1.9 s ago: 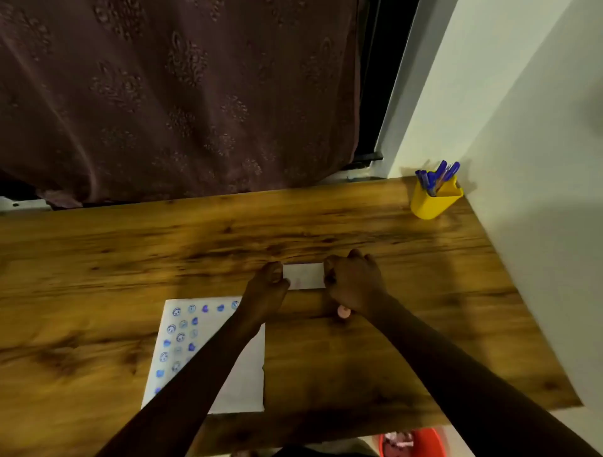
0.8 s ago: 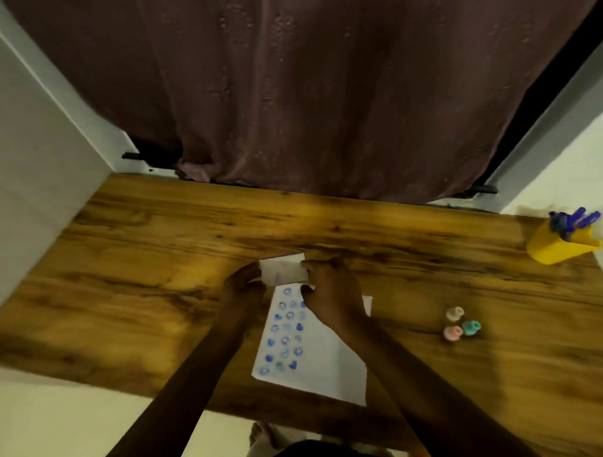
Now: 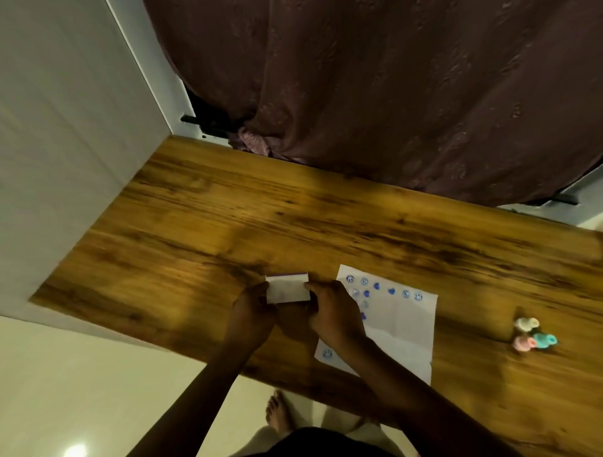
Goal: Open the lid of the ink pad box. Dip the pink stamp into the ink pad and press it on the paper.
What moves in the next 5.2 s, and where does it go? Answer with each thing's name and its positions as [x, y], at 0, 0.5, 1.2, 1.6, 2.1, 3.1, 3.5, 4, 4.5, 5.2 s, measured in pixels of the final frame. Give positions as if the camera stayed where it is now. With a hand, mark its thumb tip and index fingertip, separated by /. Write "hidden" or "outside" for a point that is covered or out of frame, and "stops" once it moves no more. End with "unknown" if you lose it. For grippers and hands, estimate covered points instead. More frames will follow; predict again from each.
ink pad box with white lid: [287, 288] [288, 290] [288, 287] [288, 287] [288, 289] [285, 278] [287, 278] [290, 281] [284, 277] [284, 277]
left hand: [273, 304]/[272, 286] [275, 311]/[276, 282] [270, 297]/[274, 276] [272, 297]/[274, 277] [272, 287]/[277, 271] [268, 256]/[279, 246] [271, 257]/[280, 244] [296, 261]/[300, 249] [416, 293]/[418, 284] [495, 329]/[499, 319]
right hand: [312, 303]/[308, 276] [311, 303]/[309, 279] [308, 297]/[306, 292] [300, 297]/[303, 293] [304, 295]/[307, 291] [305, 297]/[308, 292] [306, 296]/[308, 293] [334, 290]/[332, 280] [458, 309]/[455, 295] [530, 346]/[527, 331]

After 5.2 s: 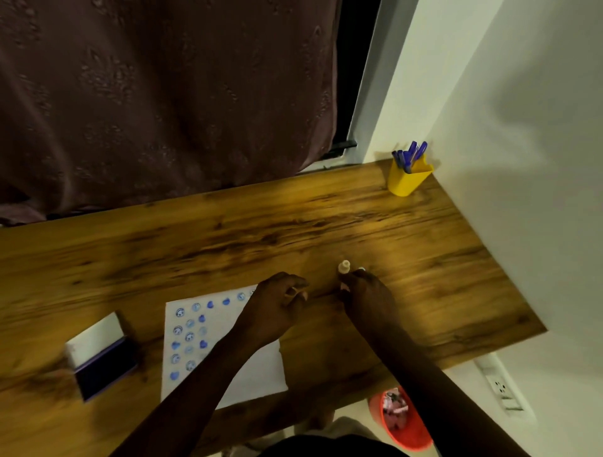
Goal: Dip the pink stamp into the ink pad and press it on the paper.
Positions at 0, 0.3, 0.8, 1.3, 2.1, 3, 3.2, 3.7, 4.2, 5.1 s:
pink stamp: [344, 286] [322, 281] [253, 285] [178, 301] [97, 371] [77, 367] [120, 331] [216, 316] stops
pink stamp cap: hidden hidden [246, 287] [123, 319] outside [30, 381] [51, 378] [102, 376] [112, 372] [170, 340]
left hand: [306, 294]/[309, 281] [300, 291]/[301, 269] [247, 295]/[246, 273] [123, 328]/[126, 309] [8, 396]/[1, 379] [32, 392]/[34, 371] [52, 391]/[53, 371] [115, 382]/[96, 370] [124, 377]/[109, 364] [174, 352]/[173, 331]
right hand: [344, 288]/[342, 275] [321, 280]/[321, 274] [257, 286]/[254, 276] [174, 305]/[176, 289] [89, 368]/[91, 361] [77, 363]/[76, 351] [123, 333]/[122, 317] [215, 315]/[219, 306] [215, 313]/[219, 308] [216, 319]/[223, 302]

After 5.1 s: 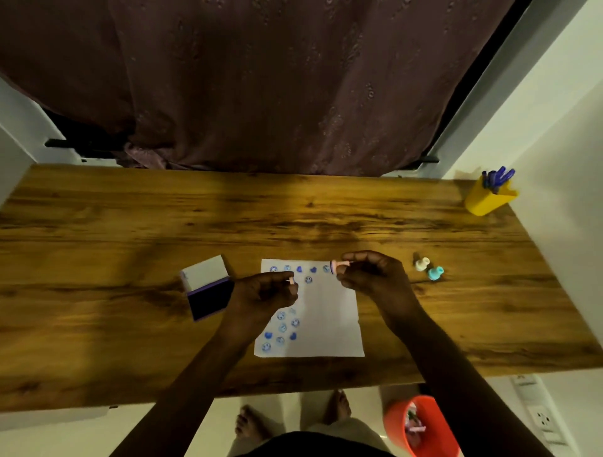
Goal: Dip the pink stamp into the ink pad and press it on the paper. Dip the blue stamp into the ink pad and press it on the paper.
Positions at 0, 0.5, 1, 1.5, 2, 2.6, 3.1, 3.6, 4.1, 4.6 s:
pink stamp: [339, 267] [363, 284] [387, 303] [411, 312] [416, 318] stops
light blue stamp: [435, 273] [435, 273] [435, 273] [435, 273] [435, 273] [435, 273] [439, 271] [412, 276] [388, 263] [290, 266]
pink stamp cap: [291, 281] [350, 283] [379, 302] hidden hidden hidden hidden hidden hidden hidden
light blue stamp cap: hidden hidden hidden hidden hidden hidden hidden [408, 274] [352, 269] [230, 282]
left hand: [295, 291]/[292, 275] [347, 292]/[353, 274] [373, 310]/[387, 293] [393, 315]/[393, 296] [393, 304]/[394, 294] [405, 301]/[403, 291] [408, 298]/[407, 289] [405, 283]/[410, 263] [353, 279]/[353, 264] [233, 289]/[225, 277]
right hand: [338, 271]/[341, 259] [366, 289]/[365, 275] [393, 307]/[385, 296] [411, 310]/[412, 313] [414, 313]/[413, 309] [446, 279]/[452, 267] [440, 272]/[441, 270] [420, 273]/[415, 271] [394, 264]/[389, 254] [294, 268]/[290, 261]

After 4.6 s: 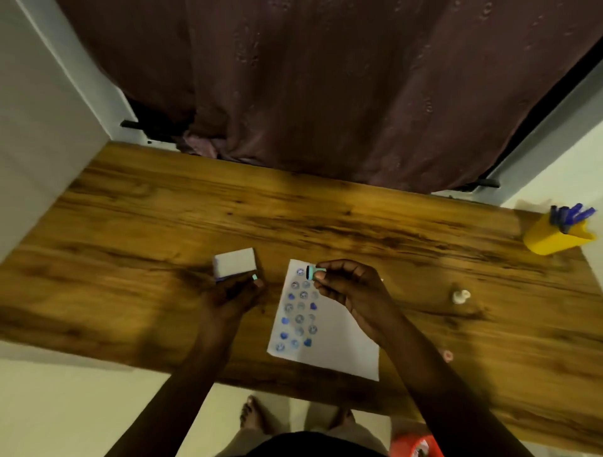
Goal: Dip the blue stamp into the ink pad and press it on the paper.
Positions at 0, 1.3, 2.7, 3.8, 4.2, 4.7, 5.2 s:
light blue stamp: [315, 272] [237, 286] [347, 288] [385, 271] [390, 309] [415, 326] [431, 324]
light blue stamp cap: [254, 277] [200, 286] [269, 296] [312, 287] [386, 308] [411, 322] [432, 321]
left hand: [256, 285]/[251, 271] [202, 294]/[205, 285] [272, 306]/[273, 292] [315, 295]/[313, 283] [381, 306]/[384, 304] [406, 326]/[413, 317] [436, 326]/[436, 313]
right hand: [319, 276]/[316, 267] [239, 287]/[233, 274] [346, 287]/[348, 282] [387, 275]/[391, 264] [398, 314]/[399, 298] [428, 328]/[424, 316] [451, 325]/[443, 321]

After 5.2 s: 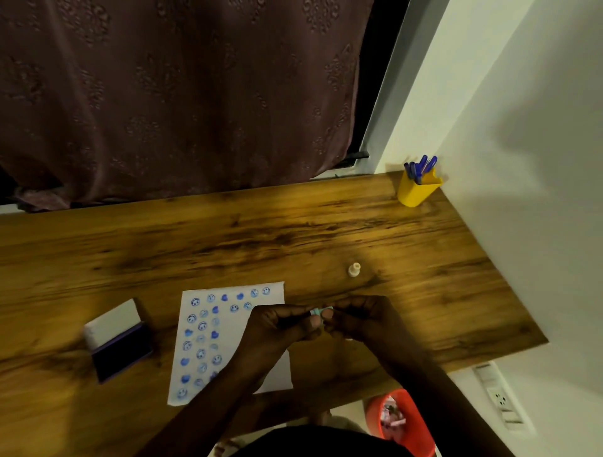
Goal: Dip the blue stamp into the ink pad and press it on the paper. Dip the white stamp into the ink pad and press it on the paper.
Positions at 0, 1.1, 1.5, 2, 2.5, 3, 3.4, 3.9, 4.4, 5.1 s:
light blue stamp: [319, 313] [364, 322] stops
white stamp: [354, 269] [354, 269] [356, 268] [315, 276] [280, 292] [237, 306] [190, 314] [116, 347] stops
white stamp cap: hidden hidden hidden hidden [272, 294] [225, 309] [140, 336] [48, 383] [54, 380] [59, 373]
left hand: [315, 317]/[317, 303] [319, 310]/[321, 305] [312, 308]/[315, 302] [297, 295]/[293, 277] [272, 302]/[272, 284] [221, 320]/[224, 301] [136, 345]/[142, 327] [51, 388]/[53, 378] [56, 387]/[58, 375] [64, 378]/[61, 368]
right hand: [328, 311]/[323, 309] [363, 307]/[366, 293] [352, 271]/[353, 252] [316, 277]/[318, 267] [283, 295]/[279, 283] [238, 308]/[232, 294] [189, 322]/[184, 306] [114, 349]/[107, 345] [118, 350]/[110, 337] [120, 348]/[110, 338]

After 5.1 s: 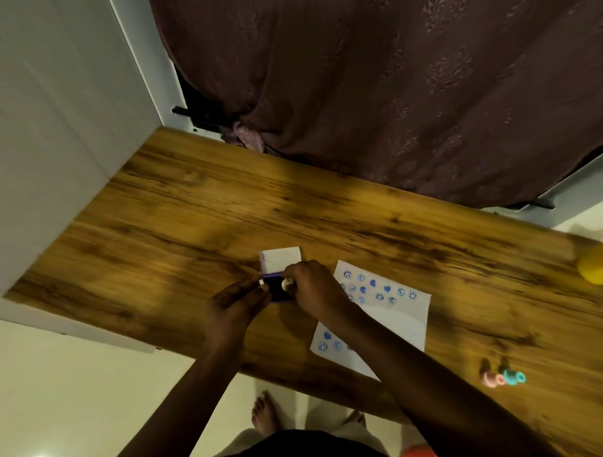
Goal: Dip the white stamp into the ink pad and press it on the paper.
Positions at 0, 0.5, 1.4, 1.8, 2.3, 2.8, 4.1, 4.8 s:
white stamp: [287, 284] [364, 286] [408, 301] [406, 301] [429, 287] [456, 304] [512, 317] [506, 357]
white stamp cap: [262, 282] [308, 287] [339, 292] [343, 291] [354, 289] [419, 306] hidden hidden
left hand: [264, 288]/[264, 279] [310, 295]/[303, 272] [342, 299]/[339, 286] [348, 301]/[343, 289] [358, 299]/[355, 285] [422, 299]/[418, 299] [488, 310]/[482, 315] [461, 320]/[462, 320]
right hand: [292, 284]/[284, 272] [364, 288]/[366, 274] [409, 301]/[408, 296] [408, 300]/[408, 295] [424, 290]/[430, 287] [455, 309]/[455, 293] [512, 325]/[513, 312] [503, 355]/[499, 348]

